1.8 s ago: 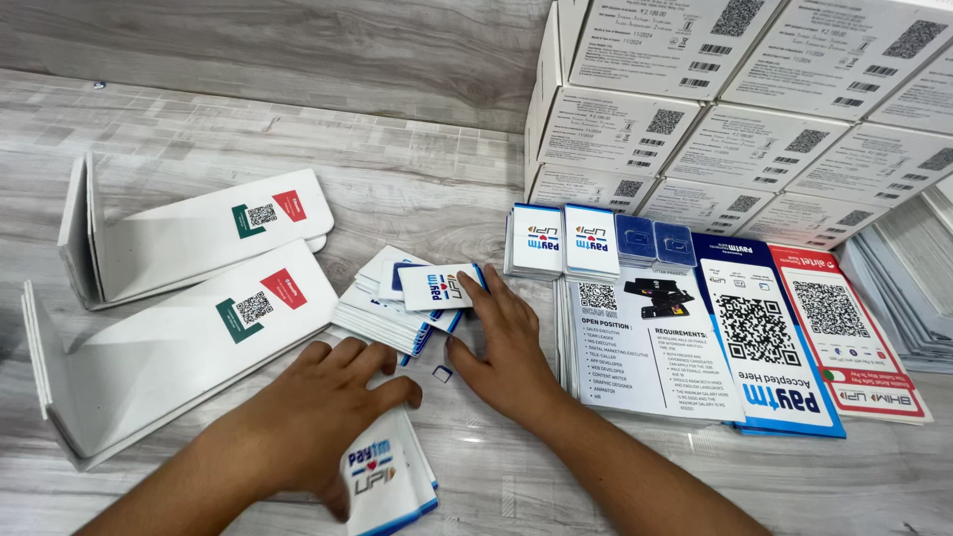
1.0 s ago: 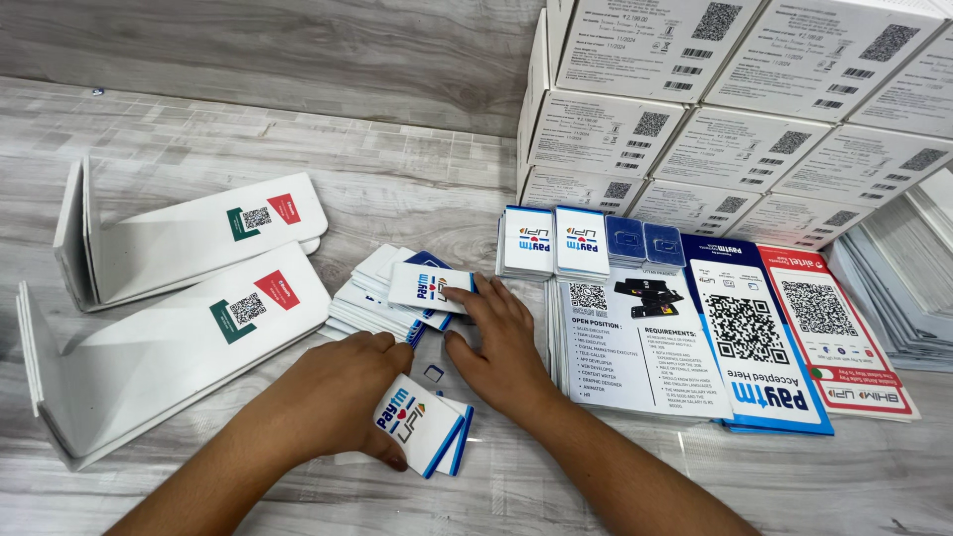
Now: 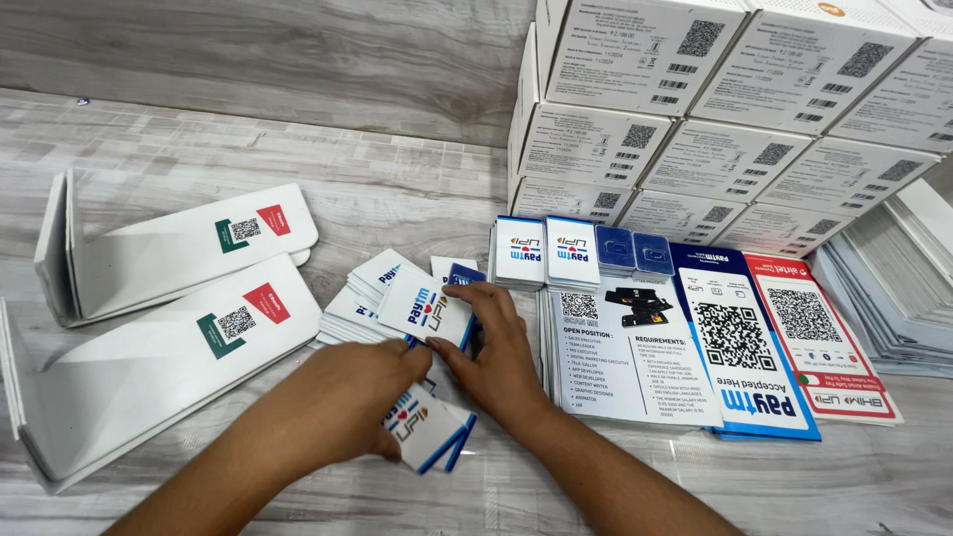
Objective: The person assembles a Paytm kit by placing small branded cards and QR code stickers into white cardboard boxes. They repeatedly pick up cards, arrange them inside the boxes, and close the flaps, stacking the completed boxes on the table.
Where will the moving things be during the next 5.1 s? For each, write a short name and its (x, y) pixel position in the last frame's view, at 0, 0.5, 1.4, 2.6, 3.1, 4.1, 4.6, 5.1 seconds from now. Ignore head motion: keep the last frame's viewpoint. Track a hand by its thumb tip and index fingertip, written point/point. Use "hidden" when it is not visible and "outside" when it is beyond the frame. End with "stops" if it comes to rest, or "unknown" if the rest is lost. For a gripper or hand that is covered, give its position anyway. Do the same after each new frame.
stack of Paytm UPI cards: (423, 424) (414, 320) (433, 312) (473, 352) (467, 372) (466, 341) (487, 242) (515, 251)
left hand: (394, 458)/(414, 380) (413, 347)/(406, 285) (425, 324)/(422, 305) (470, 347)/(446, 267) (468, 457)/(487, 299) (464, 412)/(449, 260) (472, 293)/(507, 183) (500, 297)/(525, 177)
right hand: (434, 346)/(449, 292) (470, 324)/(457, 286) (474, 321)/(487, 269) (470, 312)/(461, 291) (471, 319)/(446, 314) (486, 302)/(450, 289) (545, 315)/(540, 282) (547, 301)/(544, 285)

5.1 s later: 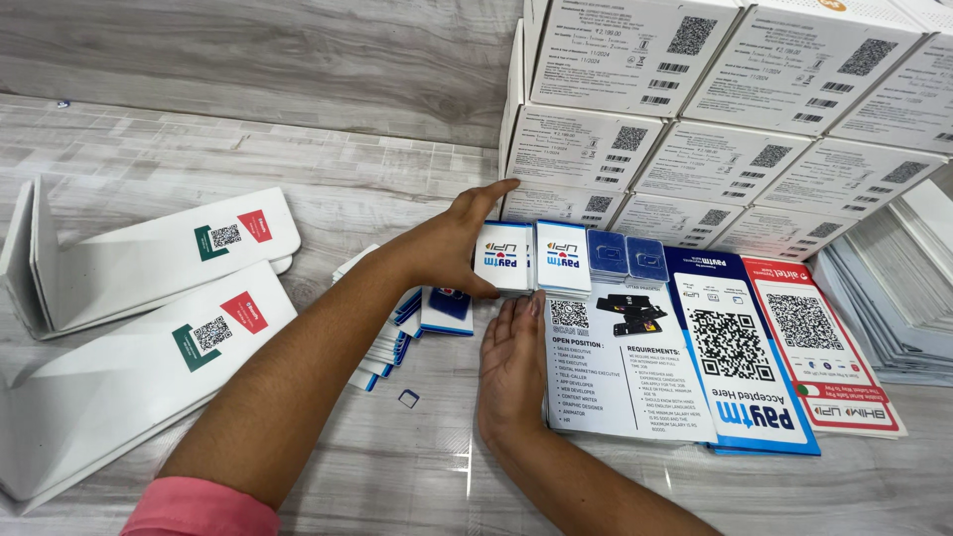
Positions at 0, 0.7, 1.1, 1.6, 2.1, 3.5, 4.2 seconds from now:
small blue SIM card: (450, 302) (450, 302) (447, 294) (441, 289) (640, 246) (602, 257) (602, 257)
stack of Paytm UPI cards: hidden hidden hidden (435, 308) (435, 308) (416, 317) (409, 340)
left hand: (489, 304)/(514, 179) (503, 298)/(506, 161) (452, 321)/(454, 259) (428, 275)/(428, 264) (623, 220)/(626, 214) (414, 317)/(403, 274) (362, 372)/(382, 290)
right hand: (536, 308)/(535, 290) (530, 307)/(535, 291) (508, 305)/(512, 289) (481, 314)/(490, 286) (481, 314)/(476, 288) (401, 370)/(415, 315) (396, 398)/(410, 320)

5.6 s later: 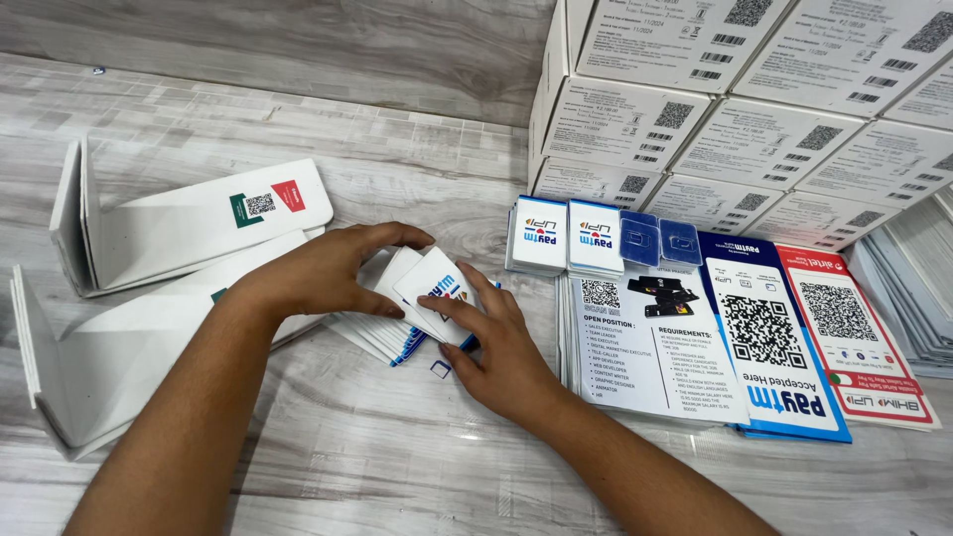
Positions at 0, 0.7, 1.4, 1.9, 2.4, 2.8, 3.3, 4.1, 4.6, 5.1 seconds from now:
stack of Paytm UPI cards: (438, 293) (436, 291) (414, 274) (430, 280) (428, 276) (483, 290) (500, 290) (484, 301) (514, 220) (537, 232)
left hand: (404, 325)/(431, 240) (405, 323)/(437, 241) (398, 307)/(392, 237) (417, 288)/(413, 262) (421, 281)/(430, 251) (466, 291)/(487, 236) (480, 287)/(484, 203) (471, 367)/(499, 222) (492, 267)/(528, 184) (517, 281)/(554, 177)
right hand: (441, 355)/(421, 305) (440, 348)/(442, 266) (449, 330)/(481, 243) (465, 308)/(478, 244) (476, 310)/(475, 265) (492, 306)/(487, 278) (503, 309)/(489, 252) (518, 275)/(454, 278) (544, 305)/(531, 280) (557, 293)/(556, 283)

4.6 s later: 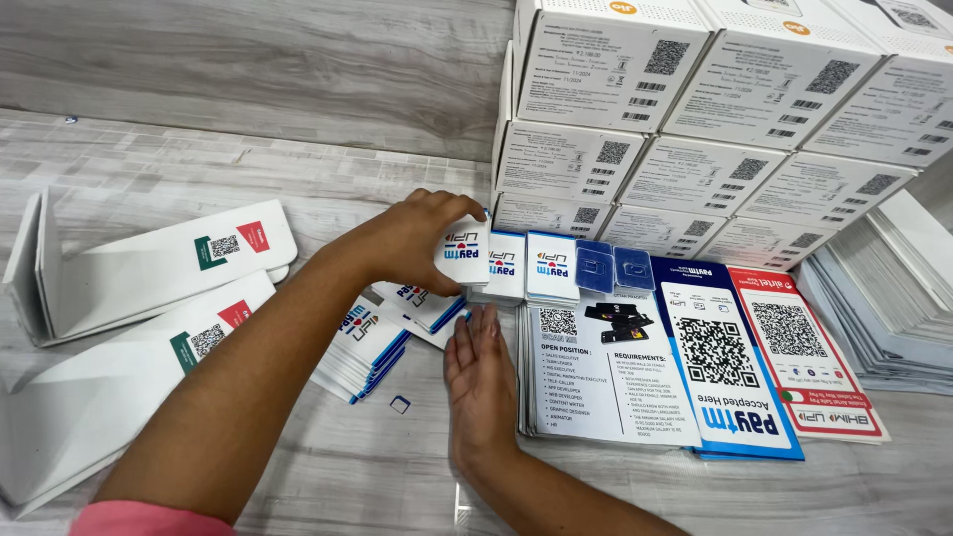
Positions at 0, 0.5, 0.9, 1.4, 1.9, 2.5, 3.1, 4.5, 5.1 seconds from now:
stack of Paytm UPI cards: (463, 252) (487, 261) (492, 260) stops
stack of Paytm UPI cards: (424, 302) (424, 302) (424, 302) (424, 302) (420, 299) (399, 317) (404, 317) (461, 352) (515, 338)
left hand: (448, 297)/(478, 217) (474, 309)/(503, 209) (490, 314)/(495, 187) (492, 306)/(478, 181) (437, 308)/(427, 240) (408, 348)/(417, 281) (415, 357)/(399, 300) (459, 348)/(489, 330) (496, 422)/(489, 288)
right hand: (496, 331)/(488, 307) (509, 319)/(514, 308) (505, 317)/(516, 307) (503, 315)/(516, 300) (434, 352)/(475, 317) (418, 359)/(447, 306) (413, 363)/(458, 296) (484, 368)/(449, 299) (536, 316)/(502, 301)

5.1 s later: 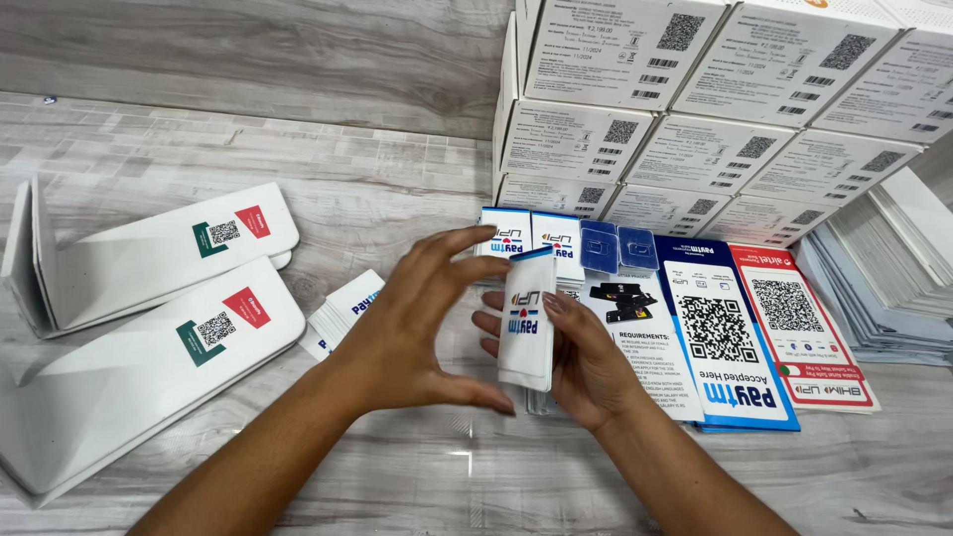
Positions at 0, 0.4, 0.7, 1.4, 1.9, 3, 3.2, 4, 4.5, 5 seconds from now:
stack of Paytm UPI cards: (527, 319) (556, 315) (559, 251) (560, 246) (558, 240) stops
left hand: (508, 403)/(501, 268) (546, 375)/(596, 254) (541, 297)/(583, 219) (554, 291)/(568, 232) (559, 284)/(555, 239) (532, 289)/(538, 201) (515, 287)/(504, 237) (503, 289)/(483, 213) (522, 292)/(505, 215) (537, 288)/(507, 205)
right hand: (547, 296)/(510, 280) (593, 284)/(553, 276) (637, 260)/(652, 222) (617, 274)/(613, 255) (608, 275)/(610, 250) (597, 292)/(595, 268) (608, 277)/(607, 266) (597, 295)/(588, 279) (597, 295)/(588, 278) (598, 293)/(586, 271)

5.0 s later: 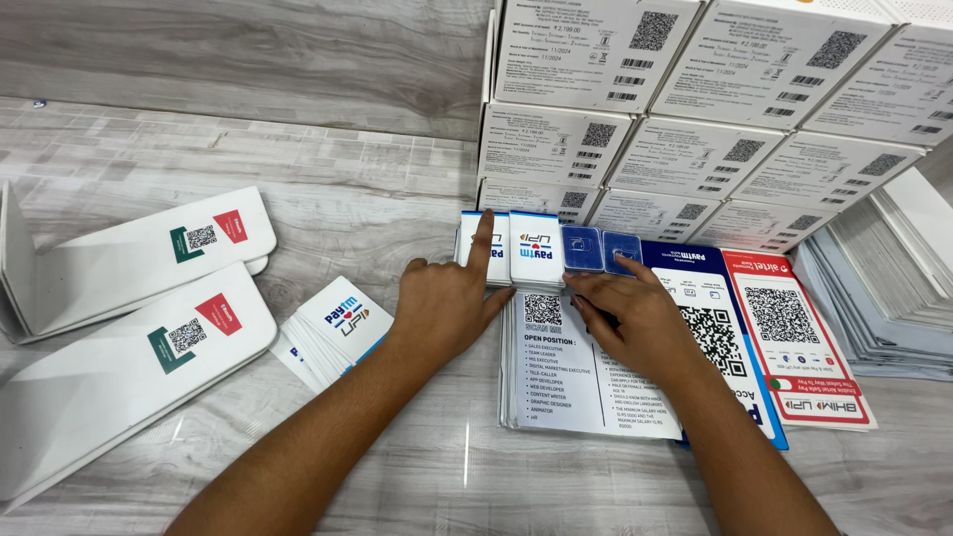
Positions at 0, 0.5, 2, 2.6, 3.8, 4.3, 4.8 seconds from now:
stack of Paytm UPI cards: (345, 320) (341, 328) (334, 336) (371, 326) (406, 341) (465, 260) (468, 258)
left hand: (513, 300)/(481, 214) (358, 381)/(360, 277) (376, 341)/(356, 296) (400, 336)/(394, 260) (433, 395)/(426, 263) (466, 304)/(464, 179) (480, 301)/(451, 165)
right hand: (576, 306)/(564, 283) (557, 317)/(552, 300) (429, 366)/(443, 316) (430, 376)/(444, 320) (509, 328)/(487, 301) (620, 280)/(603, 270) (609, 279)/(603, 277)

